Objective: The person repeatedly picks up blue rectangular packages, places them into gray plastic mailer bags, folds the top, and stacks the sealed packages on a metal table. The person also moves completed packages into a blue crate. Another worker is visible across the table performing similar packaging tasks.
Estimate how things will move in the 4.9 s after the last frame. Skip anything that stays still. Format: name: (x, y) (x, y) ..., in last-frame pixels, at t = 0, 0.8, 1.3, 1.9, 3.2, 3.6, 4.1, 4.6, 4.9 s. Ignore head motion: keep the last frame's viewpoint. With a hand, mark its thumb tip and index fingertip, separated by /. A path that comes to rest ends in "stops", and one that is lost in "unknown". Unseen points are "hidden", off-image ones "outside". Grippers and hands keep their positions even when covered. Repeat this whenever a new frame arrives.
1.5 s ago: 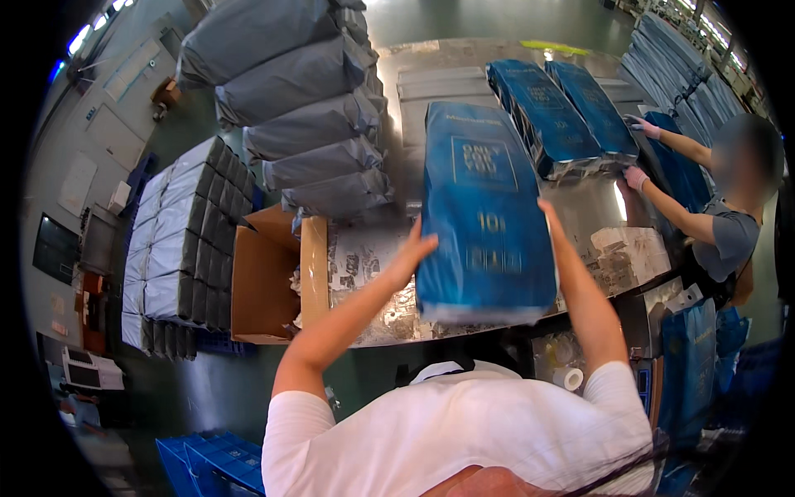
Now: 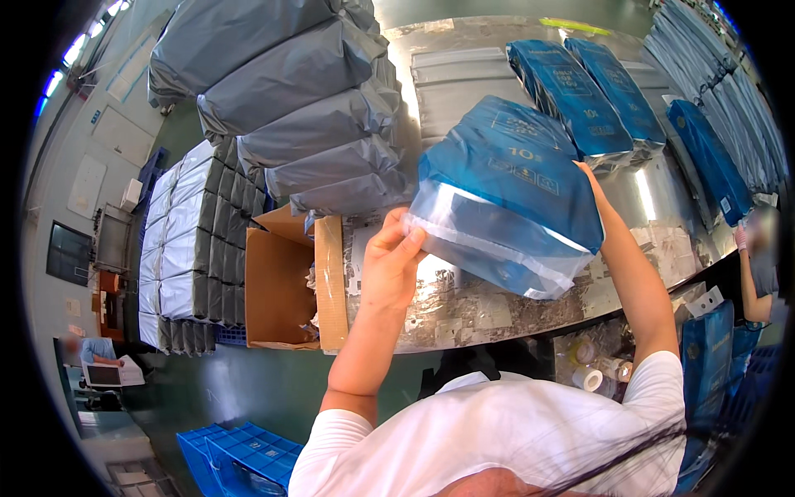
blue tissue package: (507, 193) (512, 201) (537, 204) (610, 232) outside outside outside hidden hidden
left hand: (420, 234)/(427, 230) (431, 249)/(431, 253) (467, 247)/(464, 248) (570, 264)/(553, 266) outside outside (382, 443)/(380, 438) (468, 370)/(469, 362) (483, 302)/(483, 305)
right hand: (569, 162)/(547, 166) (572, 176)/(548, 179) (583, 191)/(569, 187) (584, 261)/(616, 260) (302, 494)/(287, 472) outside (473, 370)/(478, 362) (598, 232)/(593, 241) (616, 191)/(614, 195)

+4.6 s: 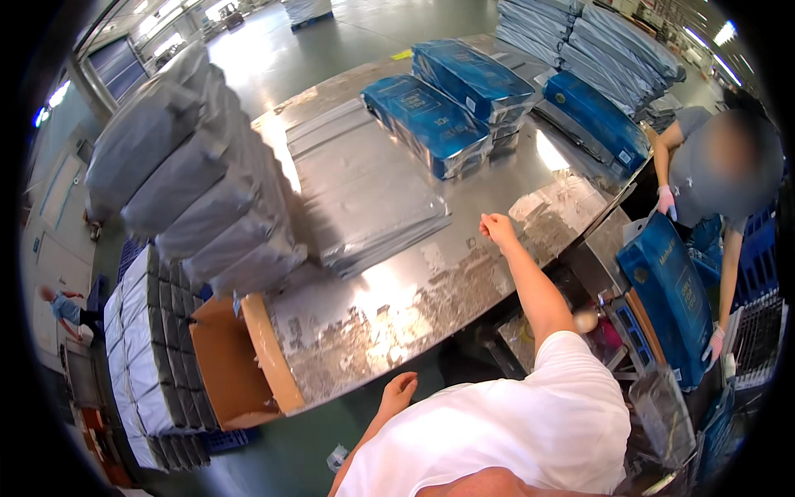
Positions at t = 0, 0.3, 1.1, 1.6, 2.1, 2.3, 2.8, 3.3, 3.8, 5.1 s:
blue tissue package: (425, 124) (425, 124) (426, 123) (412, 104) (434, 239) (435, 234) (400, 282) (416, 305) (413, 306) (394, 289)
gray plastic mailer bag: (360, 186) (360, 186) (360, 186) (360, 186) (360, 186) (360, 186) (360, 186) (357, 178) (354, 174) (365, 224)
left hand: (415, 382)/(415, 375) (400, 317)/(401, 320) (437, 174)/(440, 178) (369, 112)/(376, 114) (359, 249)/(367, 249) (404, 256)/(396, 245) (379, 360)/(370, 333) (331, 249)/(333, 241) (326, 224)/(326, 221) (354, 316)/(354, 320)
right hand: (483, 214)/(482, 224) (492, 173)/(492, 177) (489, 146)/(490, 152) (462, 93)/(456, 98) (488, 218)/(479, 218) (470, 225)/(468, 220) (452, 297)/(456, 283) (417, 207)/(408, 201) (419, 189)/(417, 184) (470, 317)/(475, 317)

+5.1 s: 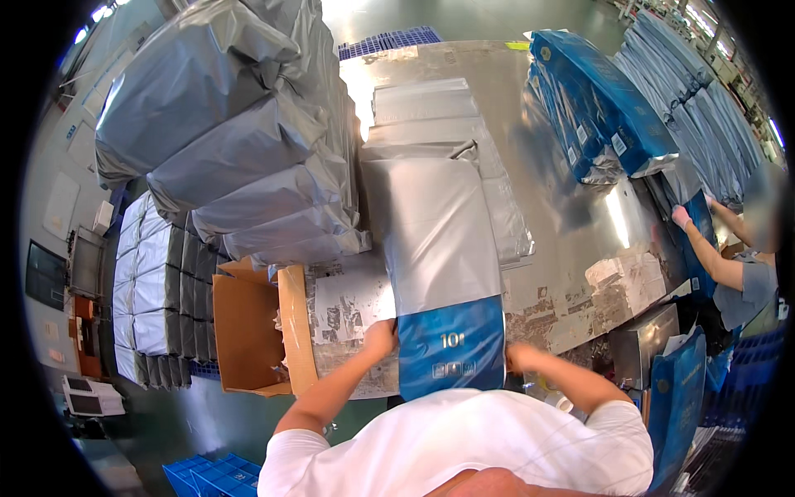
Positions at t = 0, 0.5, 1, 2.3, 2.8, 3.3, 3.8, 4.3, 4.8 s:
blue tissue package: (447, 311) (443, 358) hidden hidden hidden hidden hidden hidden hidden
gray plastic mailer bag: (437, 230) (435, 245) (439, 256) (433, 218) (440, 210) (443, 235) (439, 229) (467, 129) outside
left hand: (398, 327)/(395, 329) (389, 357)/(386, 355) (396, 383)/(391, 378) (397, 339)/(400, 342) (392, 322)/(406, 317) (369, 309)/(371, 328) (399, 291)/(395, 287) (426, 389)/(392, 287) unknown
right hand: (509, 363)/(512, 364) (503, 331)/(504, 328) (507, 372)/(507, 369) (468, 327)/(466, 326) (527, 302)/(511, 294) (525, 285)/(526, 297) (497, 272)/(481, 276) (554, 262)/(522, 238) unknown

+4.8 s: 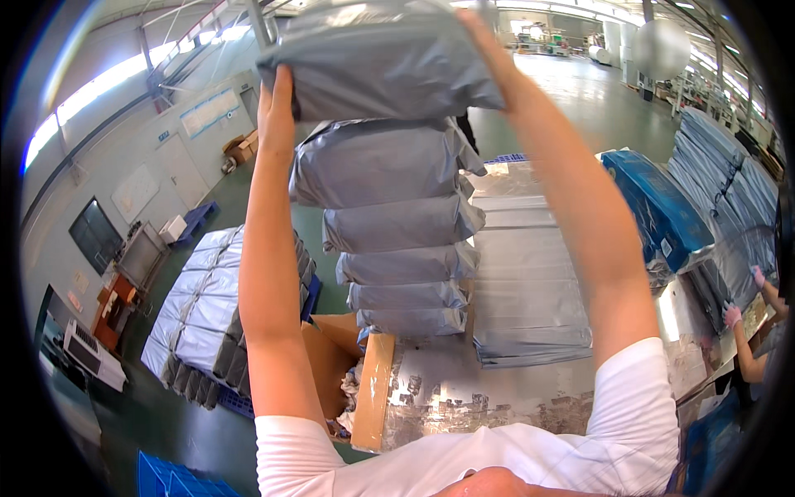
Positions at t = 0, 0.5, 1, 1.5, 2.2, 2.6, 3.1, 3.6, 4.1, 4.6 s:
gray plastic mailer bag: (385, 62) (387, 99) hidden hidden hidden hidden hidden hidden hidden hidden
blue tissue package: (712, 452) (712, 452) (719, 438) (622, 288) (549, 261) (546, 309) (549, 322) (541, 319) (505, 382) outside
left hand: (284, 67)/(284, 65) (422, 324)/(423, 313) (538, 383)/(543, 381) (520, 287)/(522, 286) (524, 327)/(523, 330) (495, 359)/(497, 367) (502, 353)/(506, 359) (502, 352)/(502, 365) (480, 456)/(453, 462) outside
right hand: (460, 12)/(426, 31) (542, 332)/(540, 320) (692, 425)/(696, 424) (637, 245)/(640, 229) (577, 316)/(576, 316) (575, 363)/(571, 371) (596, 353)/(591, 365) (587, 361)/(586, 365) (560, 374)/(537, 378) (432, 458)/(412, 458)

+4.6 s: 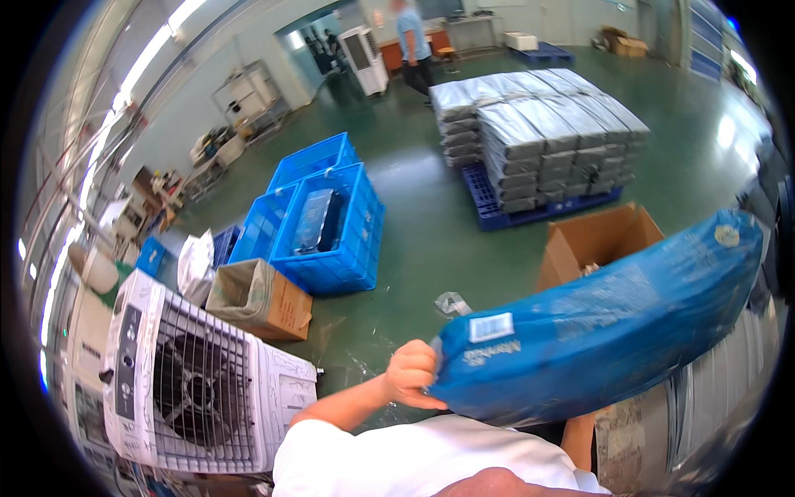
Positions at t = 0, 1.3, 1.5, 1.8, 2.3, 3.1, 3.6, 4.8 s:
blue tissue package: (596, 329) hidden hidden hidden hidden hidden (344, 211) (344, 211)
left hand: (444, 405)/(434, 380) (532, 416)/(539, 416) (557, 421)/(563, 422) (593, 430)/(594, 431) (657, 414)/(672, 411) (673, 396)/(665, 403) (666, 382)/(663, 388) (628, 410)/(625, 414)
right hand: (599, 371)/(587, 355) (635, 459)/(632, 462) outside unknown

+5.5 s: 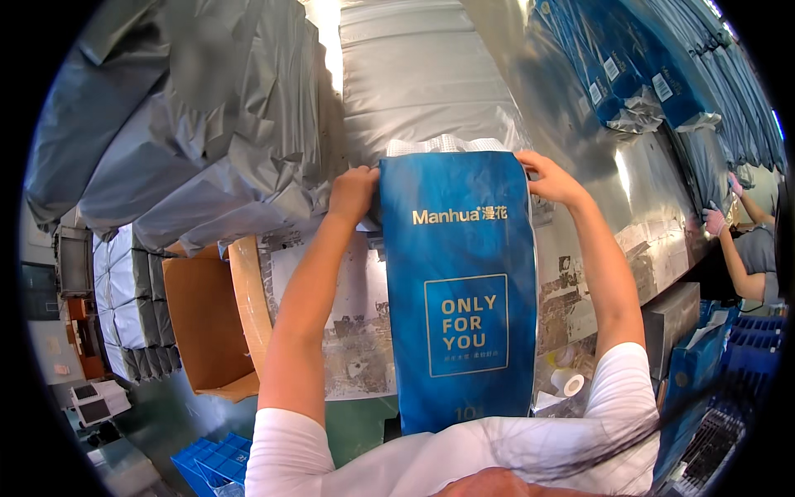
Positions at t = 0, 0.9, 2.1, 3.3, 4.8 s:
gray plastic mailer bag: (422, 87) (437, 112) (451, 166) (451, 160) (547, 8)
left hand: (372, 178)/(373, 180) (374, 206)/(373, 202) (396, 325)/(384, 339) (380, 312)/(390, 306) unknown
right hand: (524, 187)/(507, 161) (518, 176)/(519, 171) (541, 358)/(551, 352) (557, 285)/(546, 280) (666, 217)/(621, 169)

